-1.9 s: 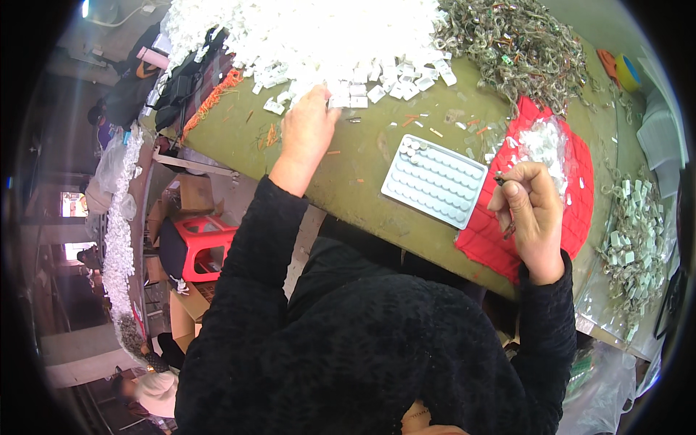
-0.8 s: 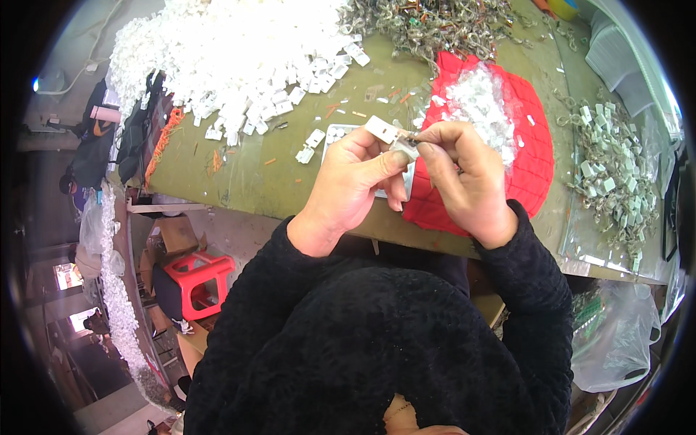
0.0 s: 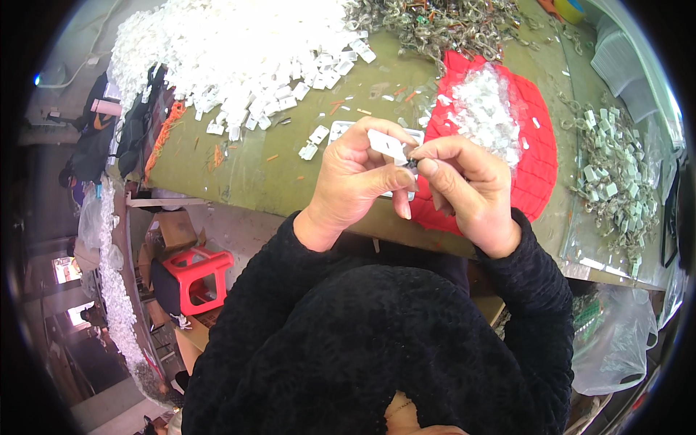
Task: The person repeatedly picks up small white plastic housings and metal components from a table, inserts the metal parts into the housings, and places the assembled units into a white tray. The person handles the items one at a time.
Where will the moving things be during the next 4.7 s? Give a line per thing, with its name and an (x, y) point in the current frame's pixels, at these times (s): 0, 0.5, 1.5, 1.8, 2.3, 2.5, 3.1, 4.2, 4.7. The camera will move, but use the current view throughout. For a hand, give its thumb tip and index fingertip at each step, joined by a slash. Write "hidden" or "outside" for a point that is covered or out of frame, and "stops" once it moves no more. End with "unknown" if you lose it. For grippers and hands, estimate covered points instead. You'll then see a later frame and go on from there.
white hinged plastic housing: (390, 149) (378, 129) (321, 173) (296, 178) (258, 186) (278, 176) (312, 165) stops
coiled LED wire with metal contacts: (415, 164) (444, 160) (380, 197) (329, 205) (291, 213) (305, 206) (330, 188) (328, 194) (330, 195)
small silver button batteries: (343, 133) (343, 133) (343, 133) (343, 133) (343, 133) (348, 132) (360, 127) (299, 170) (302, 170)
left hand: (408, 175)/(407, 137) (388, 144)/(390, 124) (332, 183)/(332, 167) (303, 189)/(312, 174) (252, 193)/(276, 178) (271, 184)/(296, 168) (298, 171)/(329, 158) (308, 169)/(323, 167) (305, 166)/(321, 167)
right hand: (426, 165)/(415, 158) (420, 159)/(421, 141) (359, 192)/(362, 191) (335, 192)/(336, 196) (362, 139)/(364, 126) (363, 143)/(363, 134) (370, 129)/(368, 121) (335, 187)/(309, 169) (318, 172)/(311, 164)

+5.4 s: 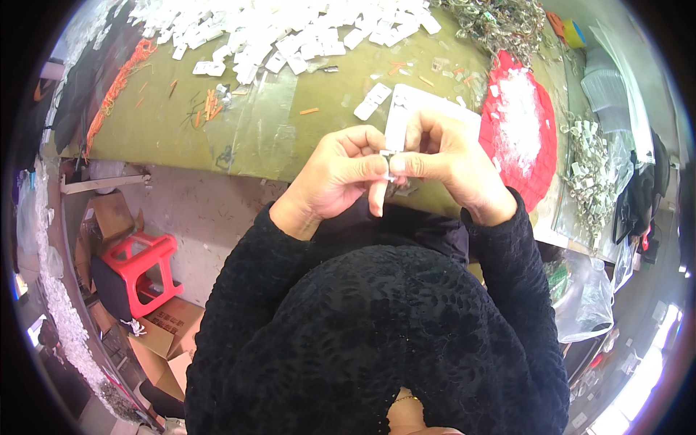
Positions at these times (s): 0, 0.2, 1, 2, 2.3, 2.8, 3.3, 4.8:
white hinged plastic housing: (391, 150) (393, 151) (389, 131) (389, 174) (396, 157) (445, 173) (460, 170) (476, 218)
coiled LED wire with metal contacts: (400, 185) (398, 190) (403, 164) (391, 198) (399, 209) (444, 220) (479, 202) (467, 246)
small silver button batteries: (387, 158) (387, 160) (388, 139) (390, 177) hidden hidden hidden hidden
left hand: (382, 162)/(393, 150) (384, 164)/(395, 151) (376, 138)/(390, 131) (383, 173)/(394, 165) (384, 153)/(393, 156) (441, 182)/(440, 156) (451, 168)/(462, 160) (469, 201)/(476, 206)
right hand: (391, 163)/(399, 151) (396, 164)/(402, 152) (411, 135)/(418, 127) (408, 171)/(402, 153) (407, 200)/(397, 173) (448, 210)/(466, 176) (505, 195)/(516, 178) (490, 223)/(495, 215)

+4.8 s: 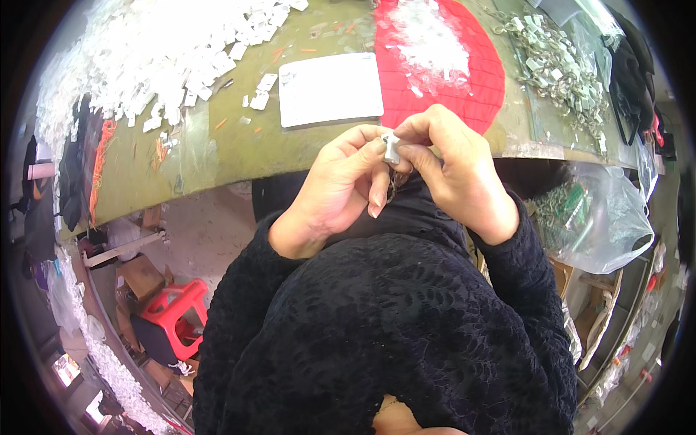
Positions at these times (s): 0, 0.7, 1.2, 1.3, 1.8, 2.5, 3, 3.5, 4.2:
white hinged plastic housing: (390, 148) (386, 162) (418, 169) (436, 165) hidden hidden hidden hidden hidden
white hinged plastic housing: (263, 91) (263, 91) (263, 91) (263, 91) (264, 93) (213, 111) (279, 70) (285, 76) (330, 52)
coiled LED wire with metal contacts: (395, 182) (389, 201) (421, 205) (427, 206) hidden hidden hidden hidden hidden
coiled LED wire with metal contacts: hidden hidden hidden hidden hidden outside (343, 3) (337, 56) (356, 25)
left hand: (374, 134)/(394, 137) (370, 152)/(384, 154) (415, 164)/(415, 164) (424, 157)/(426, 153) (262, 101)/(248, 99) (223, 110)/(225, 110) (292, 62)/(306, 54) (311, 65)/(320, 66) (343, 49)/(342, 49)
right hand: (408, 147)/(407, 135) (414, 169)/(423, 163) (430, 189)/(432, 169) (445, 172)/(447, 146) (507, 57)/(510, 32) outside/(391, 0) (371, 7)/(385, 13) (383, 76)/(395, 75) (372, 46)/(375, 65)

